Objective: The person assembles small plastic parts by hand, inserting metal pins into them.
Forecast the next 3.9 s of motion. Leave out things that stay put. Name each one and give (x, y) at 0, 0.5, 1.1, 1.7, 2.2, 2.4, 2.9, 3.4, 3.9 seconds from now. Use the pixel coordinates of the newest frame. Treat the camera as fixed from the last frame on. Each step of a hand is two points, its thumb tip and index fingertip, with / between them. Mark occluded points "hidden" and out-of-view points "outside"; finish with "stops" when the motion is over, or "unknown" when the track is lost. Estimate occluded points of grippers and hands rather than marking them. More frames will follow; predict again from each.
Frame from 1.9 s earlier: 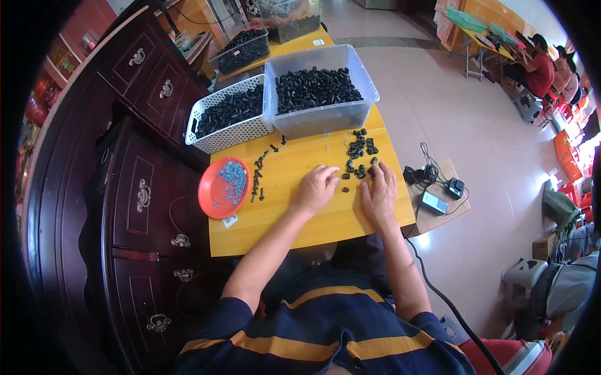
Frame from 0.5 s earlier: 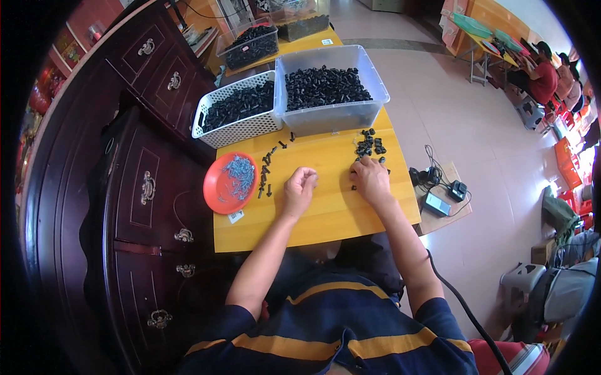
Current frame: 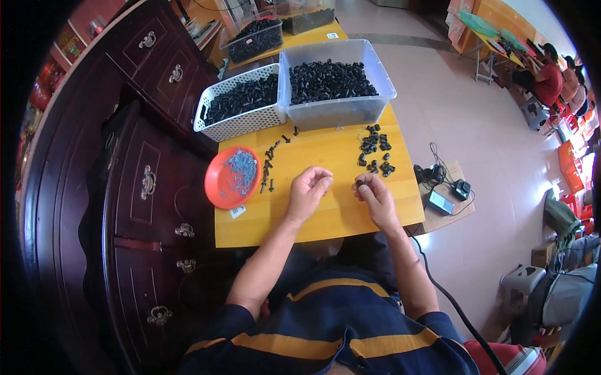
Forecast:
black plastic cap: (360, 183) (352, 195) (375, 186) (361, 193) (354, 199) (354, 199) (354, 198) (352, 188) (346, 189)
small black plastic plunger: (356, 184) (356, 184) (356, 183) (353, 189) (352, 199) (352, 199) hidden hidden hidden
left hand: (328, 180)/(328, 176) (347, 191)/(349, 189) (356, 186)/(357, 176) (350, 190)/(351, 187) (348, 196)/(349, 194) (348, 197)/(349, 196) (350, 197)/(350, 196) (350, 196)/(349, 180) (345, 194)/(348, 180)
right hand: (361, 187)/(358, 182) (354, 198)/(351, 193) (378, 190)/(376, 182) (367, 193)/(364, 189) (359, 200)/(358, 198) (358, 200)/(357, 198) (357, 199)/(357, 199) (357, 192)/(353, 189) (358, 189)/(348, 189)

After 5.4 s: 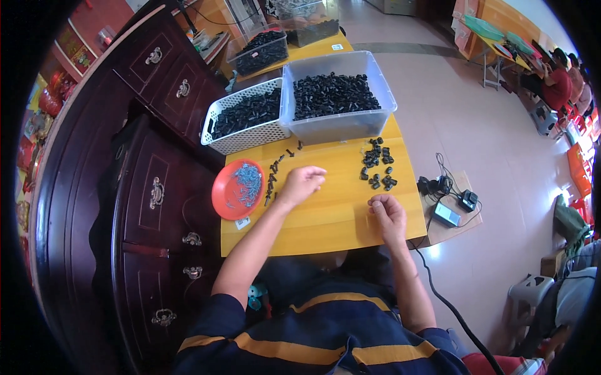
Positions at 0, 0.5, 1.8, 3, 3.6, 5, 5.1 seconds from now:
black plastic cap: hidden (370, 164) (373, 202) (372, 203) (374, 205) (387, 199) (387, 199)
left hand: (323, 178)/(325, 174) (366, 164)/(369, 160) (370, 203)/(371, 198) (348, 181)/(349, 178) (368, 204)/(370, 201) (367, 186)/(364, 183) (365, 187)/(362, 185)
right hand: (375, 203)/(373, 201) (371, 207)/(371, 205) (377, 201)/(376, 200) (375, 206)/(375, 201) (377, 208)/(376, 203) (393, 200)/(391, 195) (393, 200)/(391, 195)

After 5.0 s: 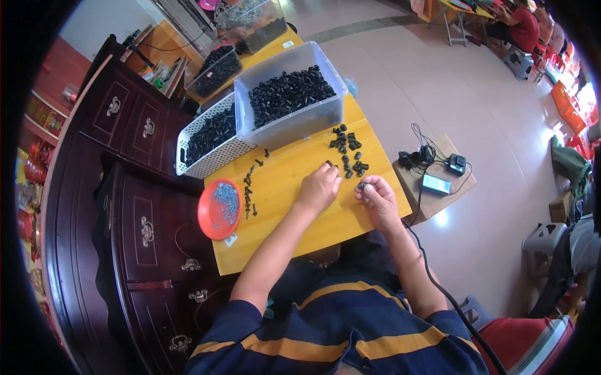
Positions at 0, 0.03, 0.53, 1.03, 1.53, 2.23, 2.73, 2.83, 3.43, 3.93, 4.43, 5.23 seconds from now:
black plastic cap: (362, 186) (361, 185) (354, 188) (331, 202) (330, 206) (328, 209) (324, 207) (323, 206) (318, 204) (302, 198) (288, 216) hidden
left hand: (340, 177)/(336, 175) (338, 178)/(334, 177) (326, 201)/(328, 198) (317, 208)/(317, 204) (320, 208)/(321, 205) (322, 209)/(321, 208) (320, 210)/(321, 206) (320, 210)/(321, 201) (319, 209)/(316, 196) (306, 205)/(301, 192) (291, 222)/(290, 213) (258, 181)/(259, 175)
right hand: (368, 185)/(365, 180) (368, 185)/(365, 181) (359, 190)/(356, 185) (335, 203)/(332, 199) (334, 207)/(332, 204) (329, 212)/(332, 210) (324, 211)/(324, 209) (324, 209)/(321, 207) (333, 199)/(323, 202) (335, 197)/(324, 200) (342, 195)/(332, 199) (338, 198)/(328, 202)

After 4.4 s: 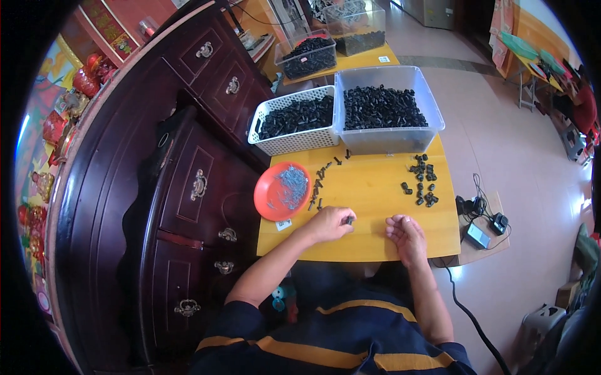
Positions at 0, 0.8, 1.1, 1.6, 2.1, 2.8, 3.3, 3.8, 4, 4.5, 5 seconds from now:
black plastic cap: (348, 220) hidden hidden (301, 174) (302, 175) (307, 172) hidden hidden hidden hidden hidden
black plastic cap: (405, 186) (405, 186) (405, 186) (405, 186) (405, 186) (405, 186) (405, 186) (405, 186) (405, 186) (408, 200) (410, 215)
left hand: (350, 227)/(352, 219) (330, 177)/(332, 172) (298, 162)/(299, 156) (290, 169)/(292, 168) (300, 172)/(296, 167) (304, 174)/(302, 170) (287, 122)/(285, 112) (390, 185)/(395, 175) (398, 187)/(401, 180) (402, 195)/(402, 193) (406, 179)/(407, 171)
right hand: (407, 217)/(396, 218) (403, 219)/(393, 219) (402, 220)/(392, 220) (402, 221)/(393, 221) (402, 220)/(393, 220) (401, 220)/(392, 220) (400, 220)/(391, 221) (404, 218)/(397, 216) (408, 217)/(401, 215) (417, 211)/(412, 206) (417, 213)/(414, 216)

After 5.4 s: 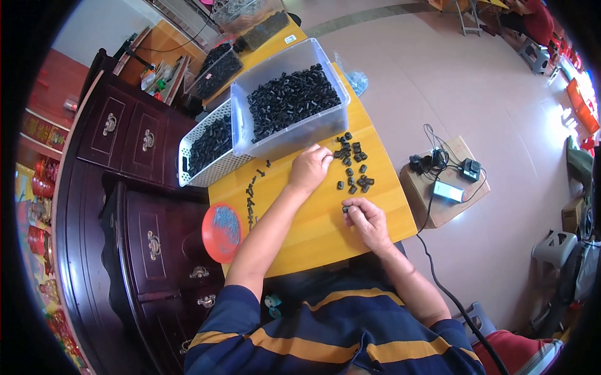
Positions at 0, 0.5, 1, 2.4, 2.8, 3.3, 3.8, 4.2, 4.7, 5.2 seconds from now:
black plastic cap: (346, 209) (345, 207) (336, 221) (345, 213) (343, 214) (340, 219) (334, 221) (334, 215) (326, 215) (312, 215)
small black plastic plunger: hidden hidden hidden (323, 197) (332, 218) (334, 222) hidden hidden hidden hidden
left hand: (330, 158)/(330, 154) (324, 202)/(325, 200) (323, 225)/(325, 223) (322, 200)/(325, 195) (329, 220)/(329, 214) (330, 221)/(331, 219) (328, 224)/(327, 225) (327, 221)/(327, 213) (325, 225)/(321, 211) (312, 224)/(309, 213)
right hand: (351, 209)/(346, 205) (349, 211)/(346, 205) (339, 224)/(335, 219) (349, 216)/(345, 211) (349, 216)/(343, 212) (343, 220)/(341, 218) (336, 224)/(335, 222) (339, 217)/(336, 216) (342, 213)/(332, 217) (348, 210)/(337, 214)

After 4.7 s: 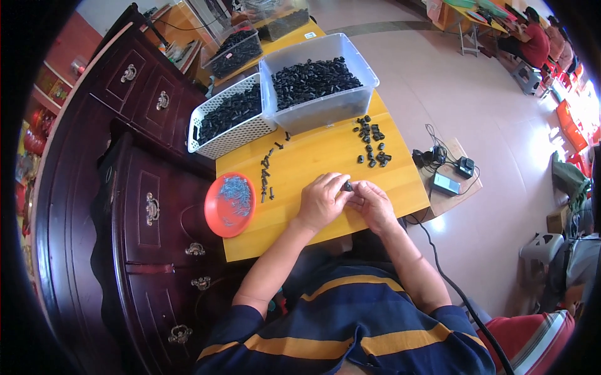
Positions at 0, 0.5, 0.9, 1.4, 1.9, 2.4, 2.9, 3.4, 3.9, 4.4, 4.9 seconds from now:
black plastic cap: (347, 186) (334, 184) (279, 162) hidden hidden hidden hidden hidden hidden hidden hidden
black plastic cap: (361, 159) (361, 159) (361, 159) (361, 159) (360, 160) (373, 179) (371, 183) (371, 181) (378, 175) stops
small metal spring: hidden hidden hidden hidden hidden hidden hidden (327, 133) (351, 163) (372, 176) (377, 176)
left hand: (348, 192)/(347, 177) (336, 190)/(334, 178) (279, 168)/(282, 159) (326, 170)/(327, 158) (360, 165)/(359, 161) (370, 181)/(370, 184) (329, 134)/(328, 126) (331, 136)/(328, 131) (347, 165)/(349, 164) (368, 176)/(368, 174) (375, 179)/(375, 177)
right hand: (364, 183)/(353, 187) (368, 182)/(357, 185) (369, 183)/(358, 186) (367, 185)/(356, 188) (380, 182)/(377, 180) (374, 184)/(375, 178) (370, 188)/(375, 184) (370, 187)/(374, 183) (379, 180)/(378, 174) stops

